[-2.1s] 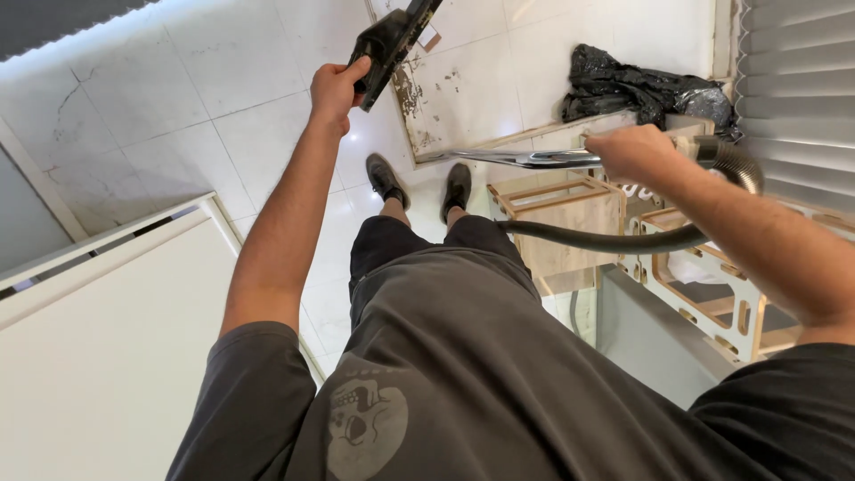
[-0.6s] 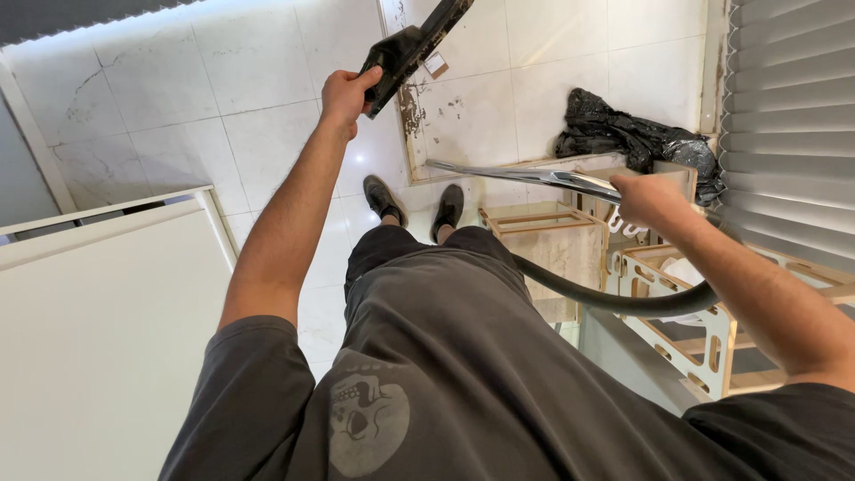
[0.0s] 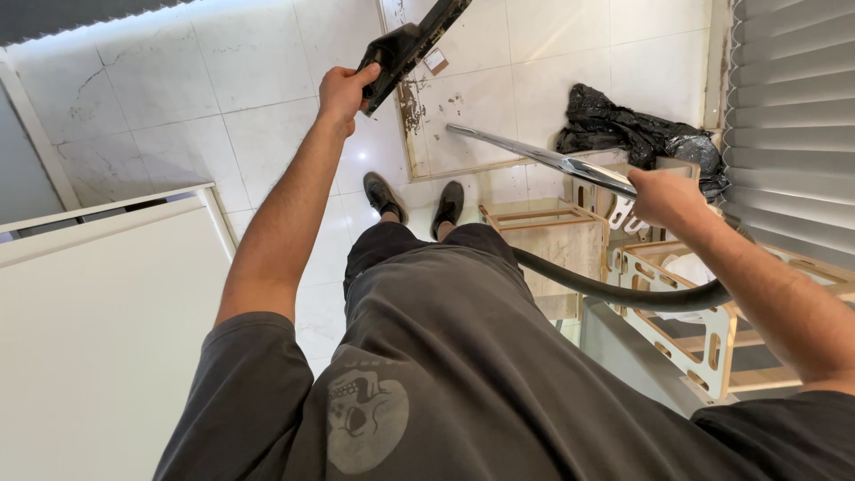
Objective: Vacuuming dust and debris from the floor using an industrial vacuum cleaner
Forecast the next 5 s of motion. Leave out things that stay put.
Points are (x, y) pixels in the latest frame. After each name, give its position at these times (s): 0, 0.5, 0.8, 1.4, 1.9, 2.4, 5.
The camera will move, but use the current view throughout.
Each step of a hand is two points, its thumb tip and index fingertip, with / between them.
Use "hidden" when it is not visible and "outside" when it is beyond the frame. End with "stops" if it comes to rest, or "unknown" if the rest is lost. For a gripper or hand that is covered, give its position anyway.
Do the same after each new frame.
black vacuum floor nozzle: (410, 47) (418, 53) (419, 59) (415, 61) (426, 52) (423, 24) outside
chrome vacuum wand with black hose: (550, 159) (529, 187) (545, 182) (527, 180) (611, 178) (551, 182) hidden
left hand: (376, 66)/(364, 78) (385, 69)/(370, 81) (386, 75)/(374, 87) (384, 78)/(371, 90) (394, 64)/(380, 78) (386, 39)/(366, 52) outside
right hand: (657, 200)/(636, 192) (625, 206)/(599, 197) (654, 190)/(616, 181) (640, 181)/(614, 171) (759, 195)/(716, 183) (639, 201)/(626, 195) unknown

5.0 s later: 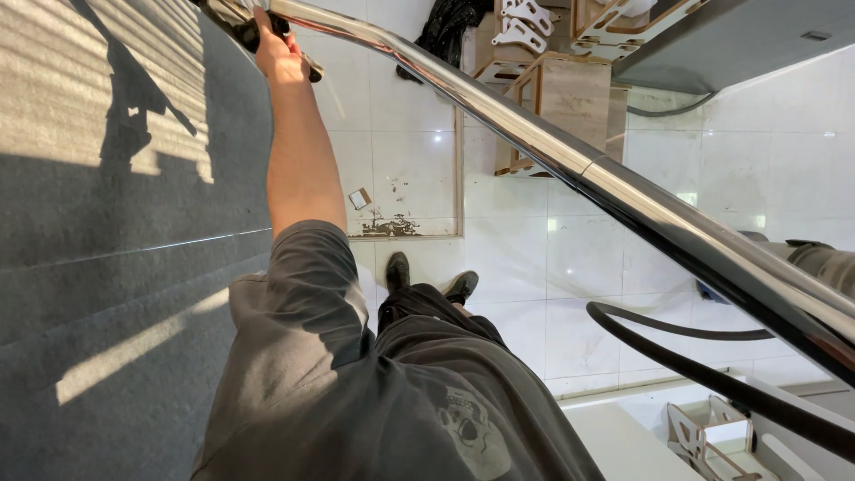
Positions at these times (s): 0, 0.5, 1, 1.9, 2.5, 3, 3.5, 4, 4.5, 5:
black vacuum floor nozzle: (243, 27) outside (266, 20) (358, 245) (452, 359) (428, 366) (455, 360) (600, 302) (547, 306) (604, 289)
chrome vacuum wand with black hose: hidden hidden (668, 239) (633, 342) (566, 334) (552, 355) (559, 353) (716, 336) (627, 327) (707, 337)
left hand: (258, 11)/(279, 30) outside/(298, 8) (317, 16)/(311, 30) (358, 211)/(335, 228) (593, 330)/(593, 315) (594, 348)/(594, 344) (579, 341)/(574, 331) (771, 354)/(768, 348) (631, 327)/(624, 320) (731, 353)/(731, 350)

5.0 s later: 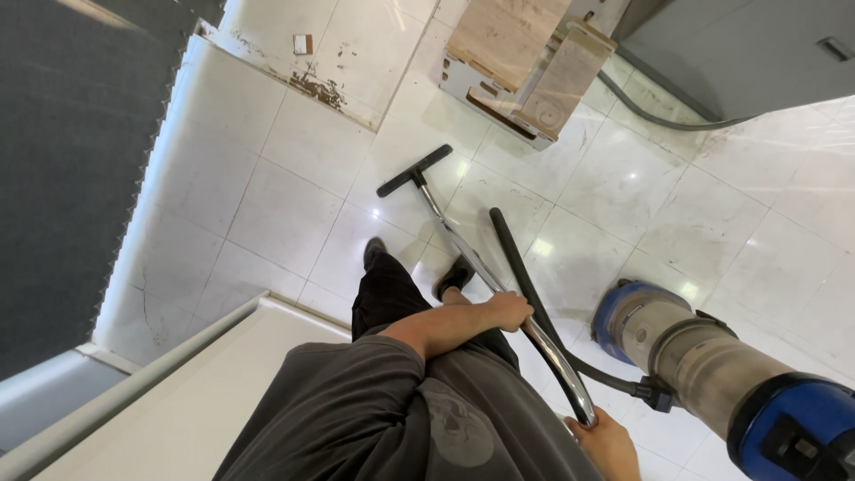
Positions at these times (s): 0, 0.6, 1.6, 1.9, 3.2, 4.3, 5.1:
black vacuum floor nozzle: (414, 171) outside (396, 121) (477, 172) (621, 273) (706, 162) (638, 278)
chrome vacuum wand with black hose: (494, 285) (446, 127) (391, 259) (420, 292) (502, 278) (574, 215) (490, 313)
left hand: (516, 321)/(521, 321) (458, 164)/(466, 159) (390, 287)/(394, 292) (409, 319)/(408, 326) (459, 272)/(473, 285) (520, 218)/(528, 230) (433, 319)/(438, 316)
right hand: (569, 419)/(582, 427) (430, 223)/(442, 241) (357, 386)/(364, 409) (348, 406)/(343, 428) (419, 285)/(421, 287) (500, 256)/(507, 267) (387, 350)/(375, 352)

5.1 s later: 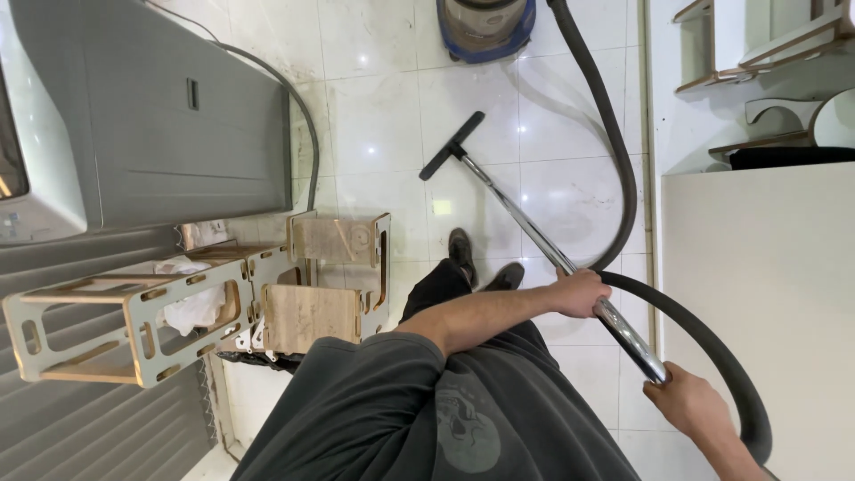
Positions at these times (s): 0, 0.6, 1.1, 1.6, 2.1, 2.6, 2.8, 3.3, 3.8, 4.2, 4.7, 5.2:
black vacuum floor nozzle: (452, 146) outside outside outside outside outside outside outside outside outside outside outside
chrome vacuum wand with black hose: (561, 263) (387, 89) (376, 72) (402, 73) outside outside outside outside outside outside outside outside
left hand: (597, 310)/(591, 307) (412, 130)/(419, 119) (403, 114)/(410, 111) (427, 131)/(434, 127) outside outside outside (394, 20)/(403, 11) (459, 6)/(468, 7) outside outside outside
right hand: (650, 384)/(658, 391) (433, 157)/(449, 160) (419, 149)/(444, 159) (409, 156)/(430, 171) outside outside outside outside (509, 11)/(535, 24) outside outside outside

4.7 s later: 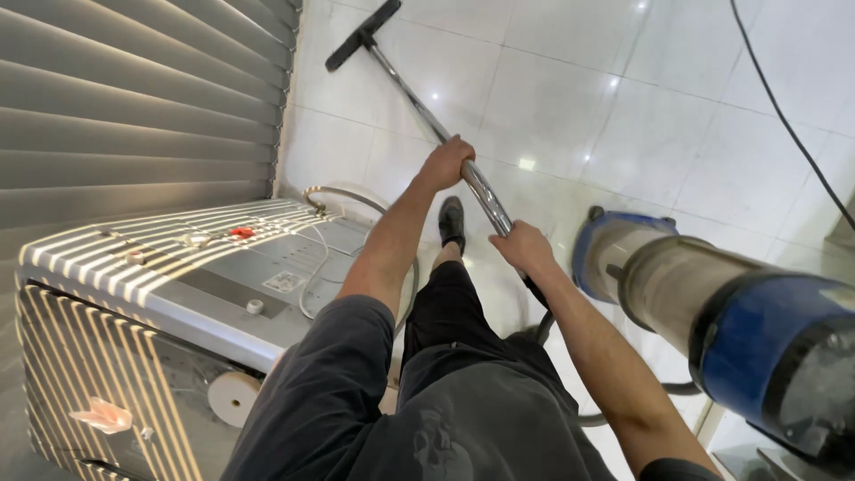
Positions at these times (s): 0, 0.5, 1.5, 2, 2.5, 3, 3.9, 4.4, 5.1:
black vacuum floor nozzle: (363, 35) outside (452, 6) outside outside outside outside (265, 11) (275, 69)
chrome vacuum wand with black hose: (445, 139) (380, 105) (579, 125) outside outside outside (406, 40) (383, 113) (409, 117)
left hand: (464, 169)/(475, 159) (413, 149)/(419, 137) (607, 174)/(621, 164) outside outside outside (427, 93)/(436, 77) (411, 151)/(416, 137) (451, 143)/(452, 130)
right hand: (491, 239)/(509, 238) (442, 198)/(466, 192) (694, 234)/(725, 245) outside outside outside (465, 132)/(474, 134) (464, 192)/(474, 189) (519, 175)/(530, 168)

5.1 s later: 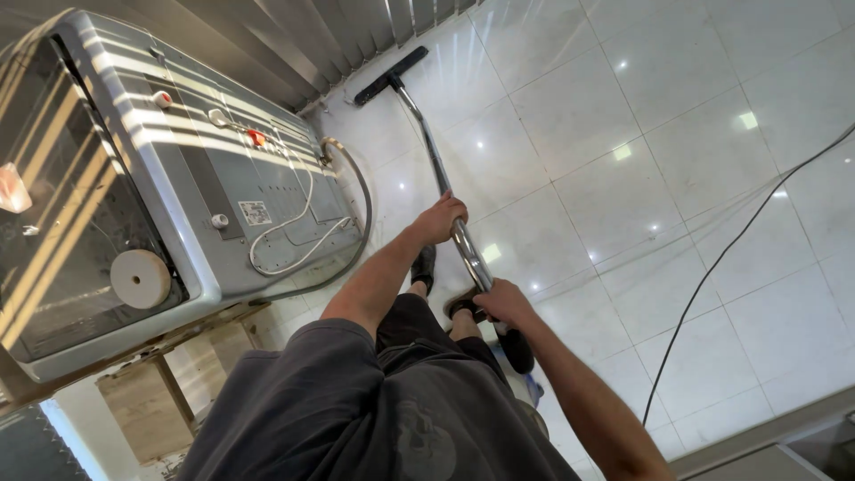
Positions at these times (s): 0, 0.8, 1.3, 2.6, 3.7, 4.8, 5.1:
black vacuum floor nozzle: (391, 76) (382, 89) (328, 77) (430, 150) (408, 110) (468, 6) (411, 49)
chrome vacuum wand with black hose: (445, 191) (455, 202) (396, 190) (517, 283) (492, 224) (534, 130) (507, 146)
left hand: (455, 228)/(463, 222) (470, 234)/(480, 231) (413, 223)/(418, 222) (544, 323)/(550, 325) (515, 258)/(524, 256) (543, 169)/(556, 167) (530, 185)/(537, 176)
right hand: (474, 303)/(484, 302) (495, 310)/(509, 315) (424, 297)/(441, 301) (566, 417)/(580, 429) (537, 338)/(558, 345) (581, 230)/(595, 240) (591, 232)/(610, 234)

